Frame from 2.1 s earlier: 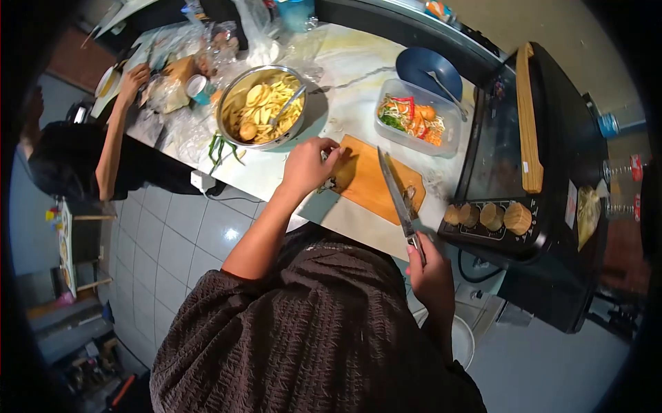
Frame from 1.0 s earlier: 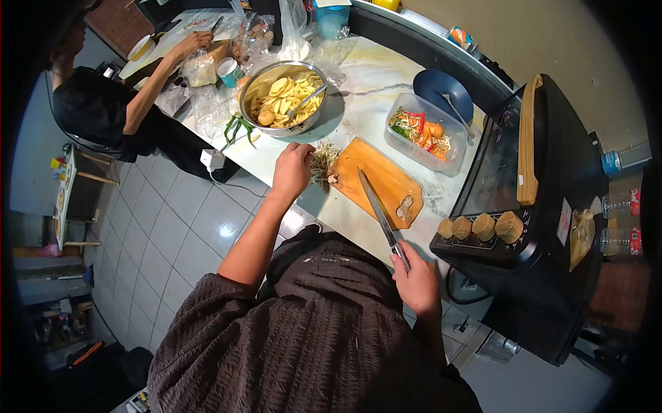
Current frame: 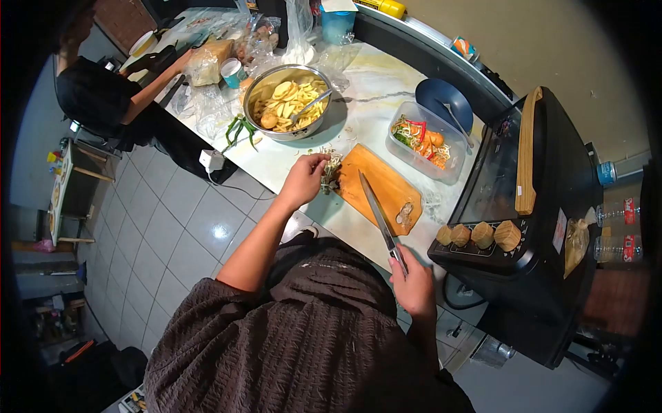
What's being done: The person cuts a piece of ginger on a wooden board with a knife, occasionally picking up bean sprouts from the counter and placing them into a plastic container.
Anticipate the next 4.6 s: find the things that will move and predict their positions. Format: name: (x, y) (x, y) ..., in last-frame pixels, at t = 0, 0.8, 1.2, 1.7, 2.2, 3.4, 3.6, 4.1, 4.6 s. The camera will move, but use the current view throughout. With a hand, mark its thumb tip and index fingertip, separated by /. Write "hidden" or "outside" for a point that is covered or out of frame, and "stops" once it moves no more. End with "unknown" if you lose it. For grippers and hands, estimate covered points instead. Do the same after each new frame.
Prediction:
kitchen knife: (384, 226) (393, 223) (396, 217) (398, 217) (399, 217) (374, 226) (386, 238) (383, 239) (393, 235)
bean sprout: (329, 157) (336, 168) (339, 164) (346, 167) (351, 179) (328, 181) (328, 187) (346, 189) (365, 190)
left hand: (325, 159)/(328, 156) (333, 162)/(338, 168) (335, 157)/(340, 165) (348, 164)/(347, 169) (351, 173)/(350, 169) (324, 175)/(324, 175) (322, 180)/(323, 180) (341, 184)/(341, 184) (360, 186)/(356, 184)
right hand: (391, 258)/(397, 246) (399, 257)/(404, 244) (404, 252)/(407, 239) (406, 251)/(407, 239) (408, 252)/(409, 239) (365, 256)/(365, 253) (372, 266)/(374, 262) (378, 268)/(372, 269) (396, 264)/(389, 265)

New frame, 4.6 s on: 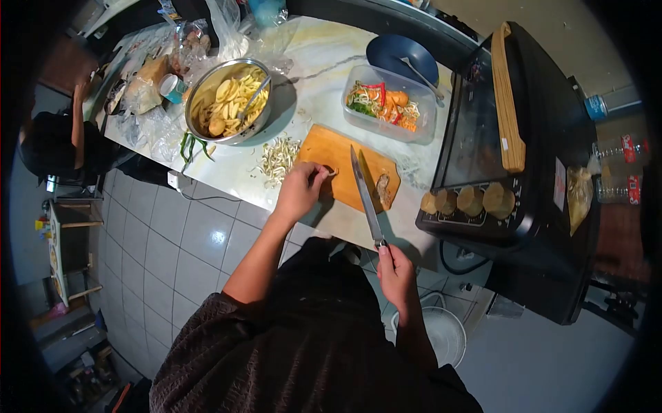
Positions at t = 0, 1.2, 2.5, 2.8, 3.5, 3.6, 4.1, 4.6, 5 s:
kitchen knife: (372, 215) (376, 195) (364, 197) (362, 198) (361, 198) (361, 198) (369, 208) (389, 216) (358, 202)
bean sprout: (331, 173) (334, 157) (340, 158) (339, 157) (338, 157) (338, 156) (339, 148) hidden hidden
left hand: (324, 171)/(320, 169) (331, 156)/(328, 154) (335, 152)/(329, 151) (336, 152)/(329, 151) unknown
right hand: (381, 246)/(375, 247) (383, 221)/(377, 234) (375, 224)/(377, 232) (372, 226)/(373, 230) (369, 227)/(373, 232) (369, 227)/(373, 233) (371, 238)/(377, 234) (390, 252)/(394, 247) (367, 234)/(370, 229)

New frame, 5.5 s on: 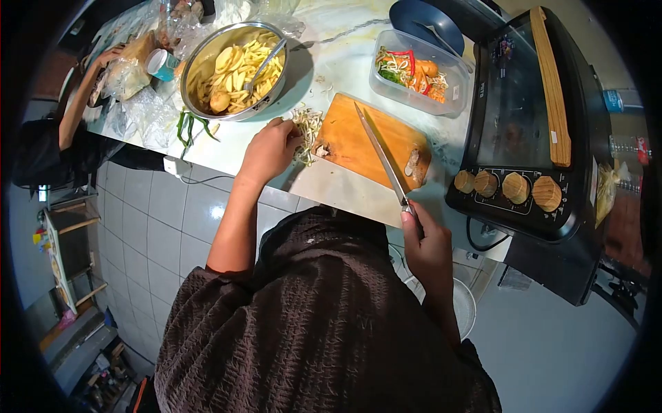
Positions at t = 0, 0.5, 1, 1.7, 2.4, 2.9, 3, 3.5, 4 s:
kitchen knife: (391, 174) (394, 176) (400, 174) (403, 186) (407, 200) stops
bean sprout: hidden hidden (302, 114) (314, 114) (378, 144) (375, 142) stops
left hand: (299, 137)/(295, 134) (299, 127)/(295, 126) (298, 115)/(296, 115) (307, 118)/(309, 117) (368, 142)/(374, 140) (367, 136)/(371, 137) stops
right hand: (407, 212)/(408, 203) (409, 212)/(411, 204) (415, 210)/(417, 198) (413, 221)/(416, 212) (417, 233)/(421, 227) (421, 230)/(424, 222) stops

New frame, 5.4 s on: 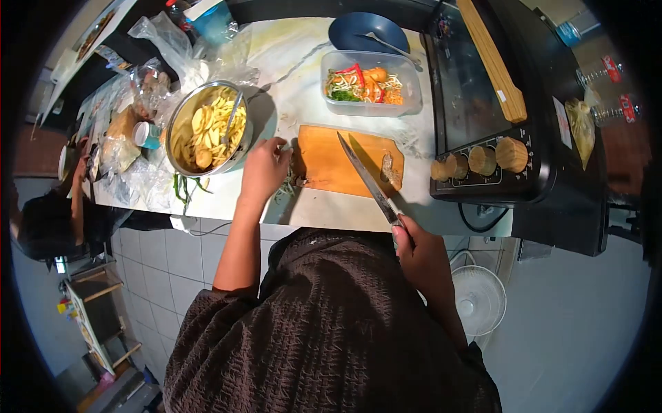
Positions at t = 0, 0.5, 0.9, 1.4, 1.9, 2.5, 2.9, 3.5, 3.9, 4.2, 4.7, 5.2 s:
kitchen knife: (378, 194) (370, 189) (383, 191) (393, 201) (387, 200) (384, 197) (414, 210) (390, 200) (379, 198) (384, 195) (392, 197) (389, 202)
bean sprout: hidden hidden (296, 139) (352, 161) (348, 160) (348, 158) (349, 116) hidden hidden hidden hidden hidden
bean sprout: hidden hidden hidden hidden hidden hidden hidden hidden hidden (273, 144) (341, 155) (353, 158)
left hand: (290, 147)/(283, 140) (274, 151)/(270, 151) (292, 142)/(289, 140) (350, 164)/(349, 158) (346, 163)/(342, 156) (344, 164)/(343, 158) (344, 115)/(339, 112) (285, 142)/(281, 141) (282, 152)/(279, 149) (279, 140)/(277, 138) (336, 147)/(339, 145) (348, 150)/(344, 150)
right hand: (395, 227)/(398, 220) (393, 221)/(396, 212) (403, 222)/(404, 210) (408, 231)/(410, 225) (403, 228)/(406, 221) (398, 224)/(406, 215) (427, 242)/(430, 238) (406, 229)/(406, 220) (399, 227)/(400, 219) (403, 226)/(405, 216) (408, 224)/(409, 217) (406, 230)/(408, 225)

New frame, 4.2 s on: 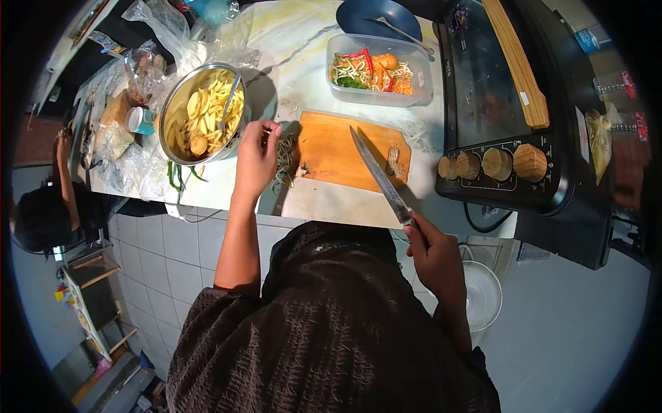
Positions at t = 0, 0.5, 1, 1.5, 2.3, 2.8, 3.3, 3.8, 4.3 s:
kitchen knife: (389, 191) (398, 194) (394, 199) (391, 199) (403, 202) (376, 195) (383, 194) (388, 198) (387, 199)
bean sprout: (272, 131) (345, 146) (357, 149) (356, 149) hidden hidden hidden hidden hidden
left hand: (279, 127)/(277, 125) (340, 137)/(343, 134) (352, 140)/(349, 140) (351, 141)/(349, 141) (305, 107)/(300, 104) (280, 157)/(278, 151) (272, 127)/(276, 127) (274, 131)/(271, 120) (275, 137)/(273, 131)
right hand: (407, 226)/(410, 215) (413, 224)/(414, 216) (410, 230)/(412, 223) (402, 235)/(412, 221) (415, 241)/(421, 231) (394, 231)/(401, 214) (400, 230)/(407, 219) stops

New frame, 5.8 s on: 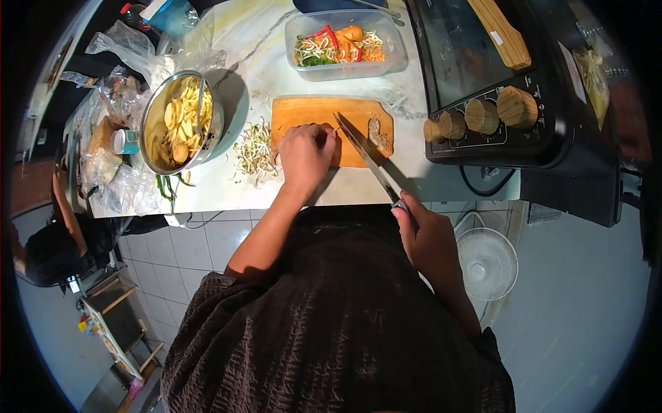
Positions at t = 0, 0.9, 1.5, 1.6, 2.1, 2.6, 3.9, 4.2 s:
kitchen knife: (379, 174) (372, 176) (399, 171) (397, 171) (378, 164) (368, 163) (379, 179) (378, 172)
bean sprout: (336, 130) (335, 132) (306, 59) hidden hidden hidden hidden hidden
left hand: (333, 132)/(326, 130) (331, 132)/(323, 134) (307, 57)/(296, 57) (298, 38)/(283, 35) (259, 147)/(263, 134) (254, 143)/(254, 139) (332, 134)/(327, 130) (332, 135)/(327, 132)
right hand: (396, 209)/(402, 196) (390, 210)/(398, 194) (415, 215)/(422, 203) (413, 213)/(420, 202) (397, 201)/(404, 185) (390, 200)/(397, 182) (395, 211)/(403, 195) (393, 204)/(404, 188)

